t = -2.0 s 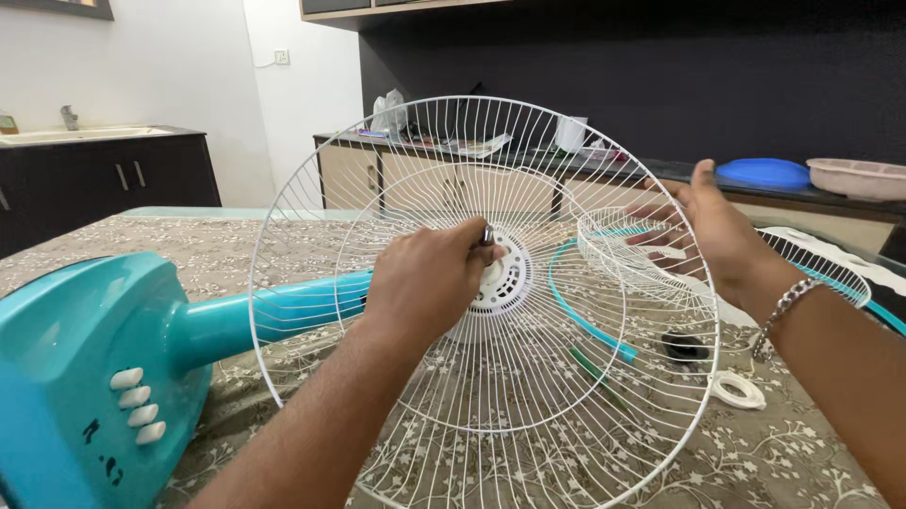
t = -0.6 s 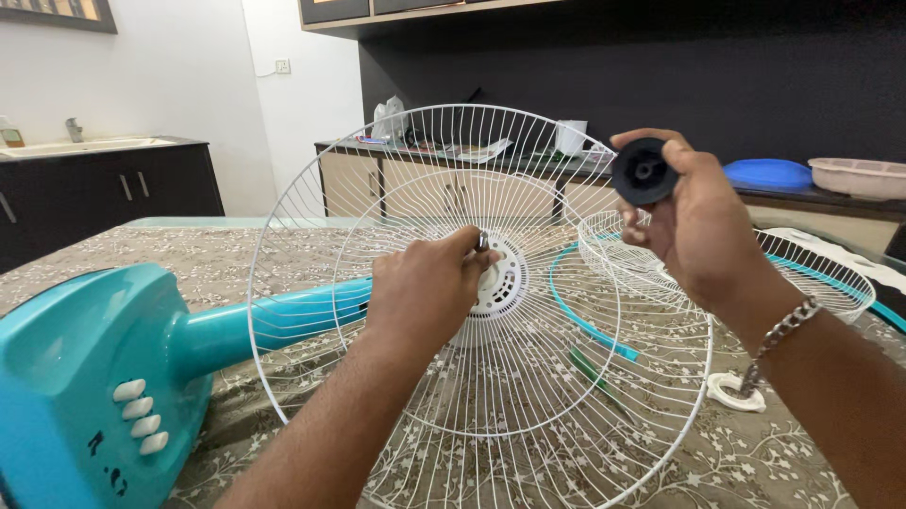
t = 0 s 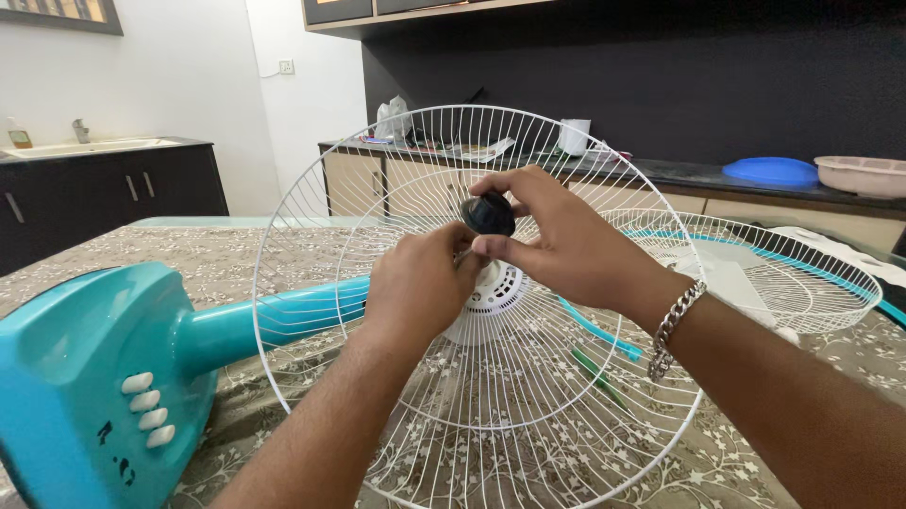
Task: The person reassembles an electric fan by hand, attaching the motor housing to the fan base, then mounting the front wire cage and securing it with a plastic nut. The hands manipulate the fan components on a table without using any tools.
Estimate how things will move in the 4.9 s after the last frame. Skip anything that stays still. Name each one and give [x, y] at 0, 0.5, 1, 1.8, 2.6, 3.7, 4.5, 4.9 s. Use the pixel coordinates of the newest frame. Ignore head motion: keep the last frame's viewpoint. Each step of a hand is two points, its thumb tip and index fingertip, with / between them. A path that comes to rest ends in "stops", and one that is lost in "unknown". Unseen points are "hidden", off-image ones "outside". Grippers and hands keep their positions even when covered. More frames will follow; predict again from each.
black plastic knob: [488, 215] [727, 191] [674, 339] [669, 345] stops
white plastic ring nut: [733, 388] [733, 388] [733, 388] [741, 379] [712, 212] [483, 241] [478, 254] [474, 253]
left hand: [484, 249]/[471, 243] [486, 248]/[477, 255] [487, 247]/[475, 253] [489, 246]/[475, 251] [502, 294]/[471, 244] [505, 294]/[446, 191] [505, 315]/[462, 233] [507, 310]/[460, 228]
right hand: [476, 248]/[478, 193] [686, 199]/[729, 188] [655, 357]/[671, 324] [721, 391]/[724, 361] [706, 221]/[726, 199] [488, 269]/[486, 222] [487, 283]/[483, 228] [484, 274]/[483, 228]

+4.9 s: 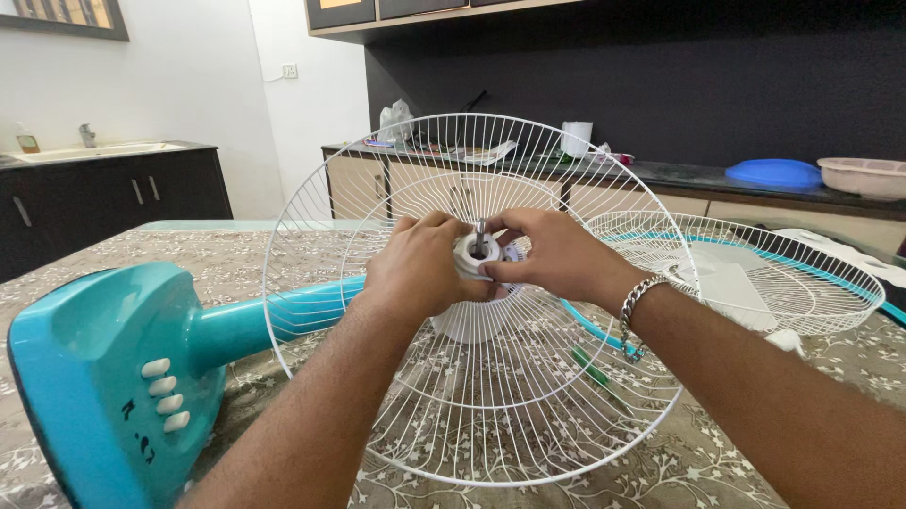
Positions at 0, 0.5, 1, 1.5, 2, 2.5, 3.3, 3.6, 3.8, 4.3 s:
right hand: [487, 275]/[486, 230] [478, 271]/[485, 232] [479, 267]/[488, 227] [479, 275]/[488, 235] [487, 277]/[483, 244] [500, 287]/[462, 242] [482, 273]/[473, 235] [475, 252]/[504, 228] [473, 263]/[480, 217] [498, 248]/[529, 232]

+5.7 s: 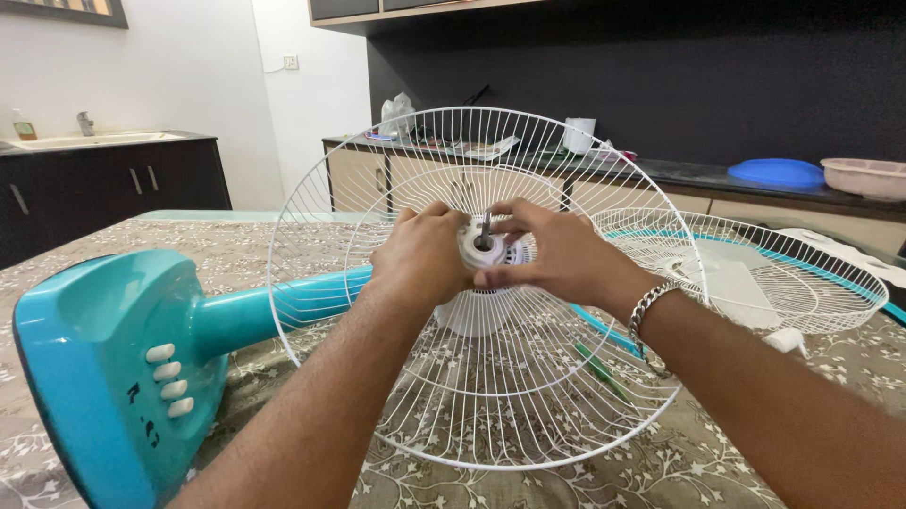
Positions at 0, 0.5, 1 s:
right hand: [467, 270]/[492, 212] [509, 229]/[543, 228] [475, 270]/[489, 204]

